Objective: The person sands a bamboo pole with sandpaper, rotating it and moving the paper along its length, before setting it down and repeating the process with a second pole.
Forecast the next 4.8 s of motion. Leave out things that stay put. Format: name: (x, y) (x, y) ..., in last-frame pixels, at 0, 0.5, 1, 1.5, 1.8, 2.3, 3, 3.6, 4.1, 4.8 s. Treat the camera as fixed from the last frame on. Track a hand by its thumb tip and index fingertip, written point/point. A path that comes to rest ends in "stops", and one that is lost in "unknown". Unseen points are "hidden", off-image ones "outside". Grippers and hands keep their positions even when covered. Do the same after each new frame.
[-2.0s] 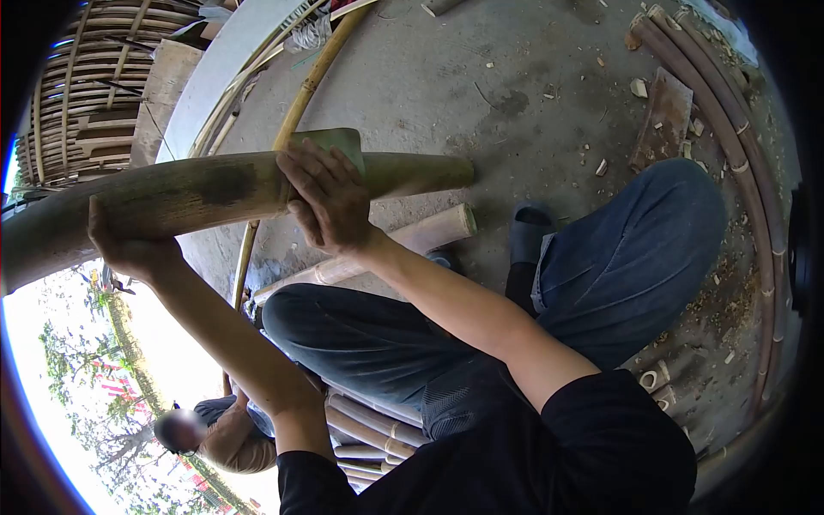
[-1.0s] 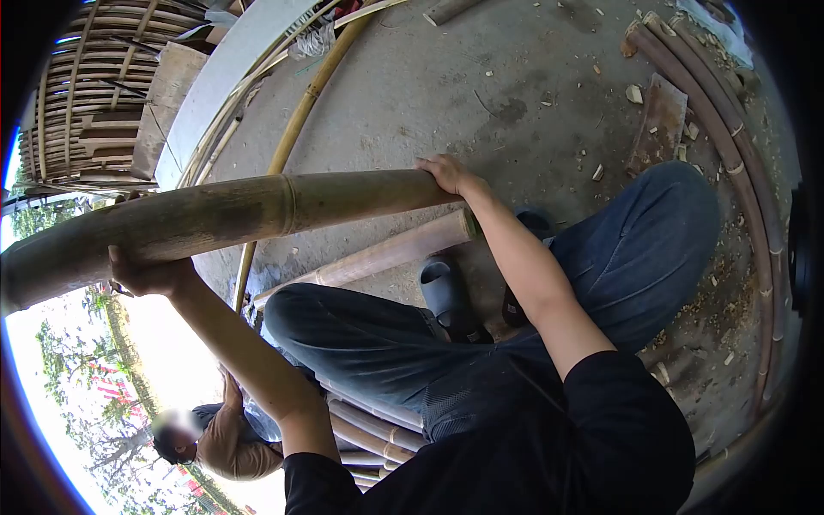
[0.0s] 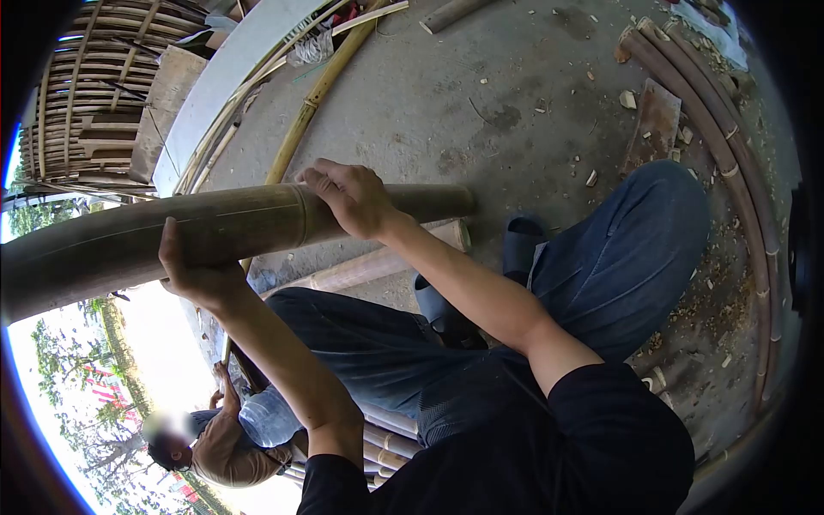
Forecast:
thick green-brown bamboo pole: (291, 216) (310, 161) (308, 175) (289, 186) (270, 196) (252, 205) (252, 207) (260, 215) (259, 200) (211, 221)
green sandpaper sheet: (337, 193) (374, 156) (330, 172) (345, 192) (414, 182) (263, 181) (370, 178) (405, 163) (425, 165) (217, 204)
left hand: (163, 226)/(172, 203) (125, 197)/(132, 148) (116, 214)/(125, 148) (114, 248)/(123, 175) (120, 258)/(124, 195) (119, 255)/(126, 203) (124, 249)/(123, 216) (129, 274)/(131, 224) (121, 242)/(128, 204) (128, 276)/(124, 219)
right hand: (312, 171)/(310, 179) (364, 143)/(359, 135) (324, 145)/(315, 145) (334, 155)/(330, 157) (407, 167)/(403, 163) (275, 176)/(267, 173) (354, 164)/(352, 166) (407, 164)/(401, 160) (416, 164)/(425, 155) (222, 201)/(212, 187)

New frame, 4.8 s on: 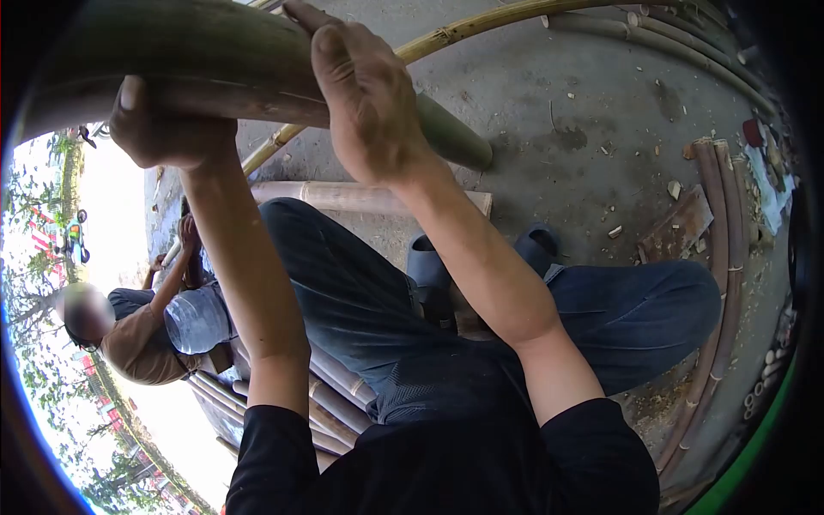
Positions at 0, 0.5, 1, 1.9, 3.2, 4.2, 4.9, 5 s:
thick green-brown bamboo pole: (277, 67) hidden hidden (305, 91) (299, 100) (276, 103) (342, 98) (338, 97)
green sandpaper sheet: (322, 45) hidden hidden (422, 99) (453, 119) (341, 72) (423, 84) (484, 109)

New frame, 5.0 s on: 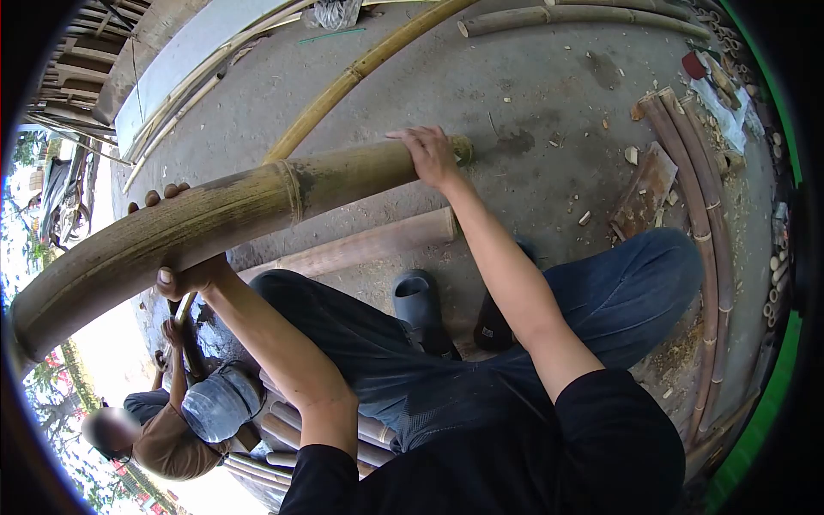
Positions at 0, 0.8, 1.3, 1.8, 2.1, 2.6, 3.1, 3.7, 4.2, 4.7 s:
thick green-brown bamboo pole: (281, 194) (280, 187) (231, 204) (276, 194) (252, 199) (252, 208) (275, 203) (296, 225) (279, 202) (297, 190)
green sandpaper sheet: (425, 149) (442, 135) (270, 153) (420, 144) (293, 205) (276, 199) (470, 165) (295, 198) (468, 184) (463, 161)
left hand: (162, 281)/(135, 207) (160, 264)/(138, 192) (158, 270)/(141, 192) (139, 264)/(137, 195) (122, 245)/(130, 188) (131, 249)/(141, 202) (140, 260)/(141, 201) (156, 332)/(117, 229) (140, 228)/(148, 197) (102, 263)/(111, 214)
right hand: (405, 139)/(390, 134) (444, 137)/(438, 125) (244, 205)/(245, 157) (422, 131)/(403, 130) (291, 182)/(276, 152) (272, 184)/(286, 180) (457, 156)/(452, 149) (281, 186)/(281, 195) (462, 165)/(461, 169) (461, 154)/(456, 143)

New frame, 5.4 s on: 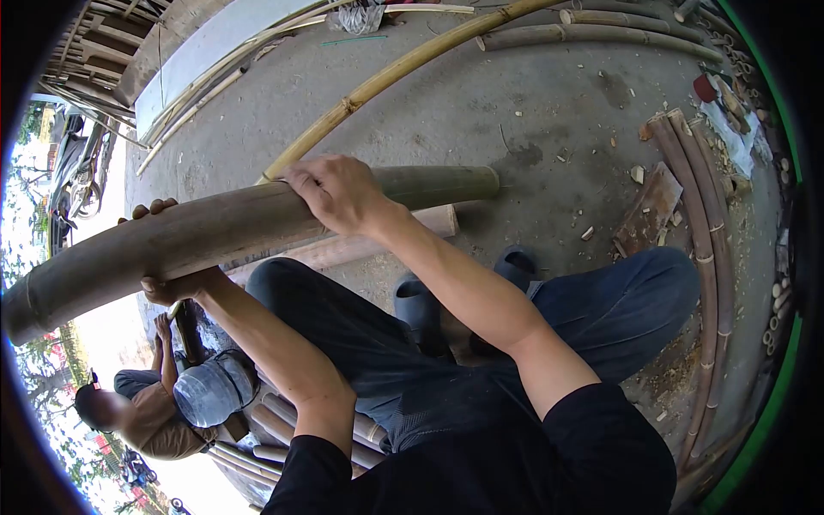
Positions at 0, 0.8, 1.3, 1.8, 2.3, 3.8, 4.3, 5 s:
thick green-brown bamboo pole: (283, 214) (325, 227) (330, 195) (347, 150) (377, 50) (301, 36) hidden outside
green sandpaper sheet: (315, 187) hidden hidden (448, 112) (486, 62) (407, 108) hidden outside
left hand: (148, 280)/(125, 217) (157, 332)/(110, 243) (150, 234)/(149, 174) (87, 281)/(92, 199) (64, 330)/(51, 188) unknown
right hand: (298, 172)/(301, 179) (309, 187)/(321, 203) (398, 151)/(403, 184) (431, 121)/(440, 115) (535, 6)/outside (409, 64)/(382, 67) unknown

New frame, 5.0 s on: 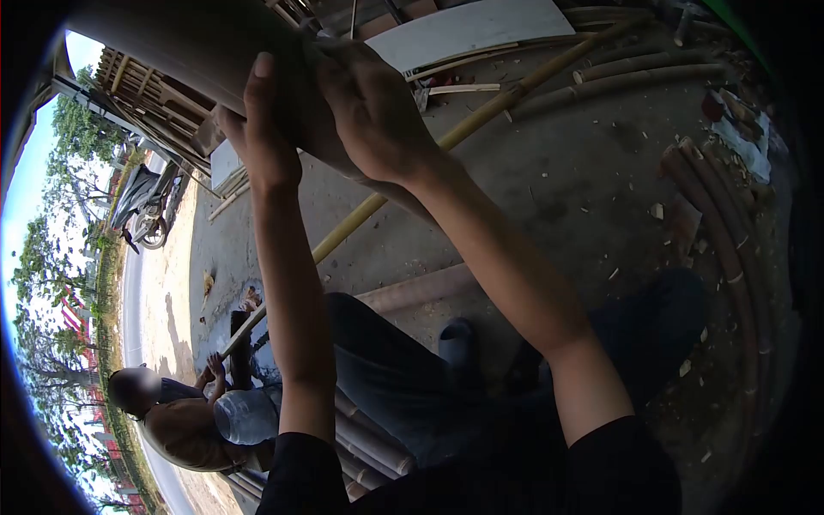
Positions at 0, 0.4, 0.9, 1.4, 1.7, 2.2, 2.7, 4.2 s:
thick green-brown bamboo pole: (299, 88) (329, 171) (307, 206) (304, 197) (299, 203) (294, 205) (293, 202) (298, 185)
green sandpaper sheet: (315, 71) (389, 199) (293, 181) (346, 212) (395, 221) (321, 205) (364, 210) (328, 181)
left hand: (247, 64)/(257, 47) (194, 144)/(209, 116) (177, 189)/(185, 163) (183, 181)/(188, 163) (180, 194)/(188, 171) (180, 193)/(191, 167) (181, 193)/(195, 170) (189, 172)/(195, 155)
right hand: (338, 65)/(322, 48) (391, 168)/(375, 164) (279, 150)/(284, 170) (346, 180)/(346, 187) (397, 199)/(386, 192) (323, 172)/(321, 184) (362, 186)/(361, 197) (337, 190)/(337, 156)

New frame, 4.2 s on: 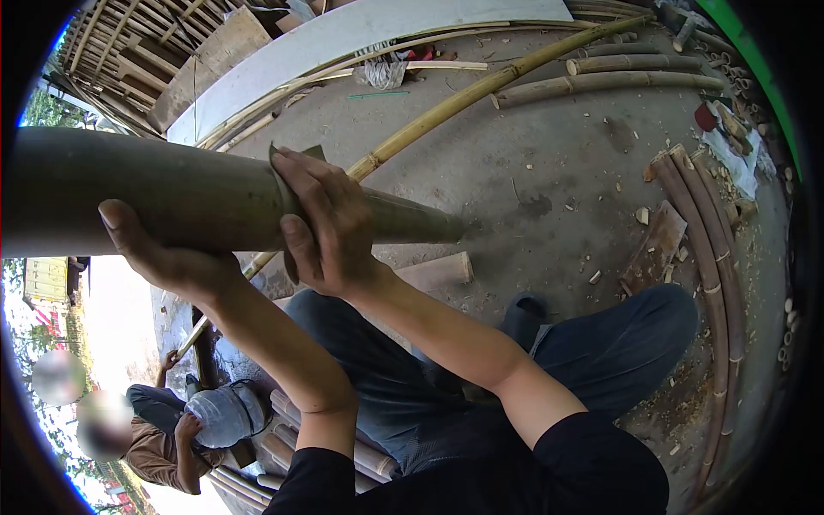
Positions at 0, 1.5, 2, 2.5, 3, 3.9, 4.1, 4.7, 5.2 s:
thick green-brown bamboo pole: (251, 205) (242, 191) (248, 149) (223, 135) (241, 137) (265, 109) (257, 111) (247, 106) (244, 109)
green sandpaper sheet: (291, 200) (443, 224) (392, 231) (290, 175) (377, 183) (320, 179) (435, 235) (384, 194) (303, 134)
left hand: (100, 215)/(117, 171) (239, 228)/(240, 125) (255, 130)/(244, 120) (251, 119)/(234, 121) (242, 114)/(228, 118) (260, 122)/(257, 83) (251, 117)/(253, 86) (232, 125)/(250, 98) (223, 128)/(239, 103)
right hand: (304, 214)/(303, 161) (449, 208)/(433, 197) (384, 219)/(392, 177) (292, 143)/(286, 105) (382, 139)/(351, 140) (316, 139)/(327, 66) (437, 219)/(449, 192) (390, 198)/(410, 157) (290, 92)/(283, 83)

